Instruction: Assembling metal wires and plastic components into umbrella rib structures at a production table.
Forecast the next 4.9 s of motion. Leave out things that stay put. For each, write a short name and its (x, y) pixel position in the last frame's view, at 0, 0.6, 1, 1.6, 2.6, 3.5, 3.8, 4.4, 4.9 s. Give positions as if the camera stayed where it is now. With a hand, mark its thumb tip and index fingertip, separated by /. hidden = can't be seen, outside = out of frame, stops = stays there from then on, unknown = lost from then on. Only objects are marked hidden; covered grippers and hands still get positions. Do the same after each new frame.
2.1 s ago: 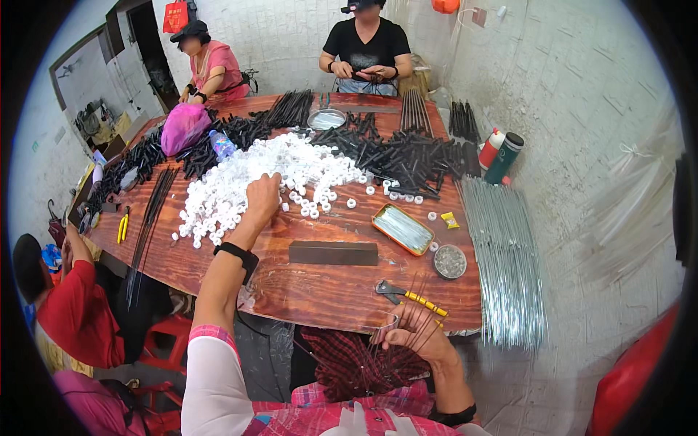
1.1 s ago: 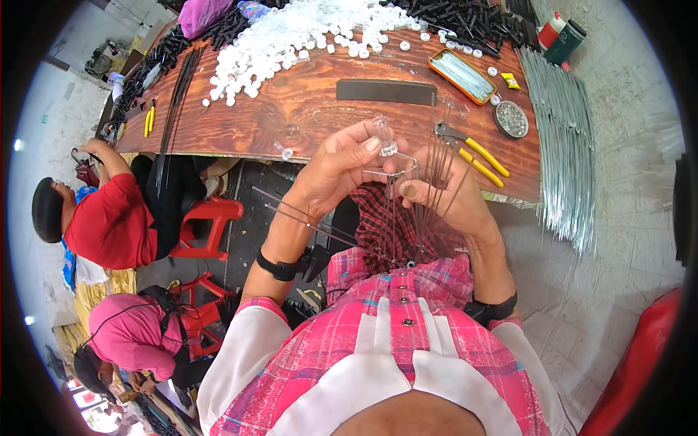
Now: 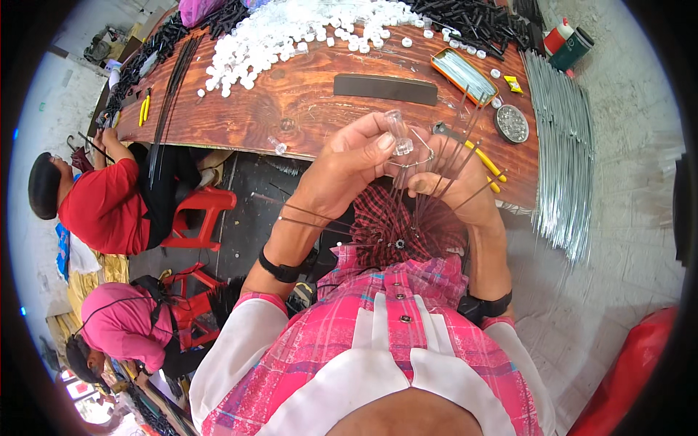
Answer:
bundle of dark metal umbrella ribs: (414, 198) (416, 192) (412, 192) (411, 192) (410, 188) (408, 186) (408, 187) (410, 184) (418, 206)
clear plastic umbrella runner: (399, 134) (407, 137) (396, 134) (390, 130) (385, 132) (388, 128) (388, 128) (394, 132) (401, 163)
left hand: (389, 134)/(404, 125) (394, 145)/(400, 131) (384, 137)/(394, 123) (382, 133)/(385, 118) (372, 130)/(379, 119) (372, 126)/(385, 114) (373, 128)/(388, 111) (380, 128)/(388, 109) (393, 174)/(396, 127)
right hand: (410, 183)/(420, 164) (407, 167)/(410, 154) (405, 167)/(407, 156) (400, 168)/(403, 155) (402, 167)/(405, 154) (399, 162)/(403, 148) (397, 160)/(401, 150) (400, 160)/(402, 149) (398, 190)/(403, 175)

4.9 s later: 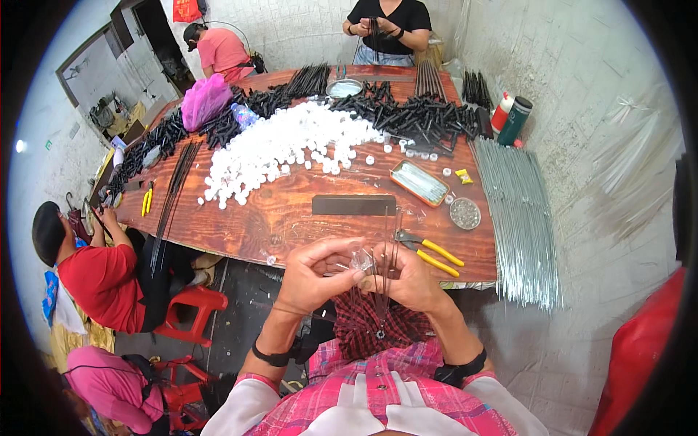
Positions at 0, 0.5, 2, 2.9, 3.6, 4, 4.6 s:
bundle of dark metal umbrella ribs: (380, 292) (386, 280) (364, 285) (362, 277) stops
clear plastic umbrella runner: (363, 262) (368, 246) (346, 254) (357, 232) (356, 232) (354, 237) (351, 238)
left hand: (358, 271)/(358, 236) (361, 260)/(359, 228) (337, 268)/(336, 237) (322, 243)/(338, 212) (354, 252)/(347, 235) stops
right hand: (363, 282)/(366, 270) (380, 261)/(373, 257) (354, 270)/(352, 266) (361, 255)/(362, 251) (357, 257)/(365, 255) (362, 272)/(361, 260) (366, 256)/(362, 255)

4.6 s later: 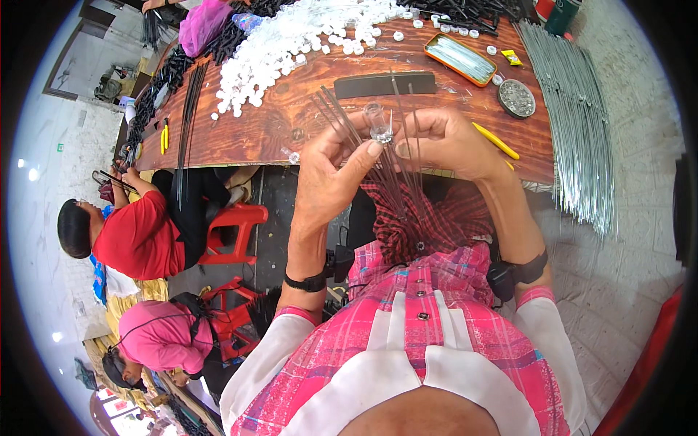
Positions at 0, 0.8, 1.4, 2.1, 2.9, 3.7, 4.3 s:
clear plastic umbrella runner: (378, 124) (375, 119) (374, 122) (369, 133) (374, 133) (369, 134) (374, 144)
left hand: (379, 145)/(373, 119) (376, 138)/(367, 114) (384, 143)/(377, 116) (374, 154)/(367, 122) (377, 159)/(370, 124) (371, 157)/(366, 123) (377, 166)/(371, 130)
right hand: (400, 147)/(395, 146) (393, 147)/(391, 139) (394, 150)/(398, 145) (389, 159)/(392, 156) (401, 165)/(398, 154) (389, 161)/(390, 158) (397, 166)/(389, 163)

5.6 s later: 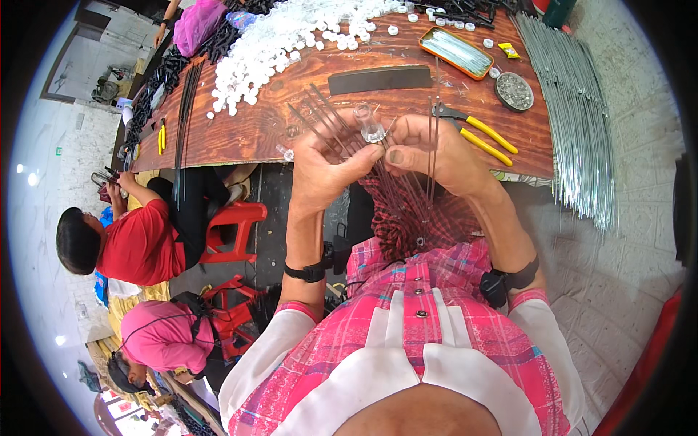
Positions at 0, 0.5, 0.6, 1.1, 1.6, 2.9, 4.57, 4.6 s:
left hand: (377, 151)/(370, 117) (379, 143)/(366, 116) (373, 142)/(364, 117) (376, 142)/(371, 115) (379, 147)/(374, 112) (376, 137)/(372, 109) (371, 132)/(363, 107) (371, 132)/(364, 107)

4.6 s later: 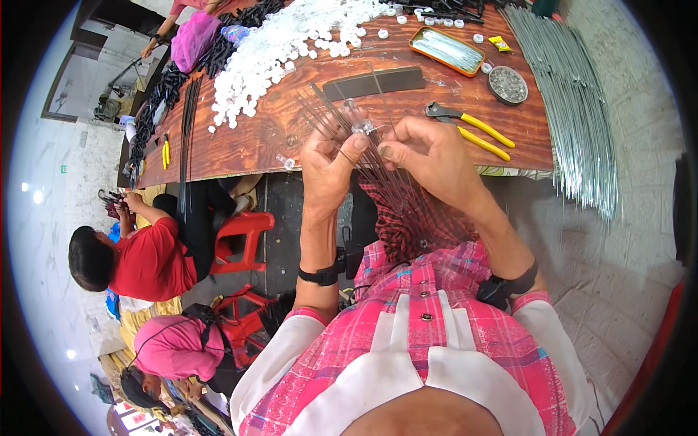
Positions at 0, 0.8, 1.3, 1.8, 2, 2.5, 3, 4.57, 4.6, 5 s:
bundle of dark metal umbrella ribs: (384, 177) (385, 176) (361, 166) (363, 176) (362, 175) (354, 180) (357, 178) (372, 186) stops
clear plastic umbrella runner: (359, 119) (363, 118) (336, 115) (332, 132) (331, 133) (327, 142) (329, 141) (346, 150) (346, 149) (345, 141)
left hand: (364, 136)/(356, 112) (354, 130)/(363, 108) (339, 136)/(345, 99) (332, 150)/(349, 112) (331, 150)/(340, 112) (323, 161)/(331, 124) (324, 158)/(334, 126) (343, 165)/(354, 142) (343, 165)/(354, 140) (342, 158)/(349, 130)
right hand: (388, 149)/(392, 151) (380, 151)/(390, 149) (365, 174)/(375, 170) (376, 163)/(380, 157) (373, 165)/(378, 158) (360, 171)/(365, 171) (362, 171)/(370, 167) (382, 166)/(388, 159) stops

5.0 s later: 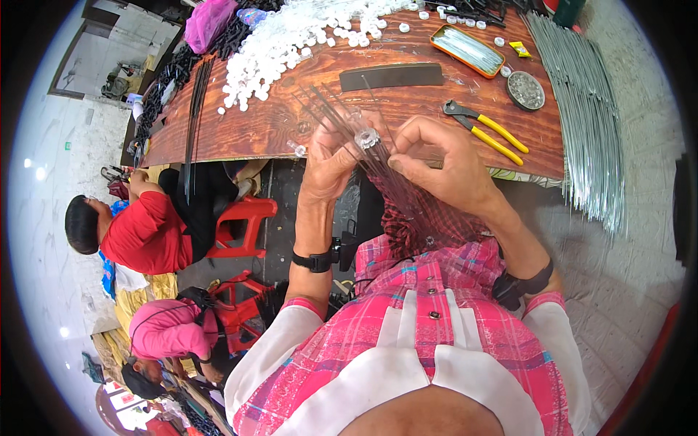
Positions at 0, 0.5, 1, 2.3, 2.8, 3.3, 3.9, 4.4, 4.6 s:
bundle of dark metal umbrella ribs: (387, 177) (392, 175) (393, 175) (396, 173) (400, 172) (400, 172) (395, 174) stops
clear plastic umbrella runner: (363, 131) (374, 119) (373, 124) (371, 124) (378, 123) stops
left hand: (360, 148)/(368, 120) (377, 139)/(363, 120) stops
right hand: (397, 163)/(403, 151) (406, 146)/(415, 143) (404, 151)/(413, 145) (417, 144)/(416, 150) (409, 156)/(417, 153) (407, 164)/(418, 156) stops

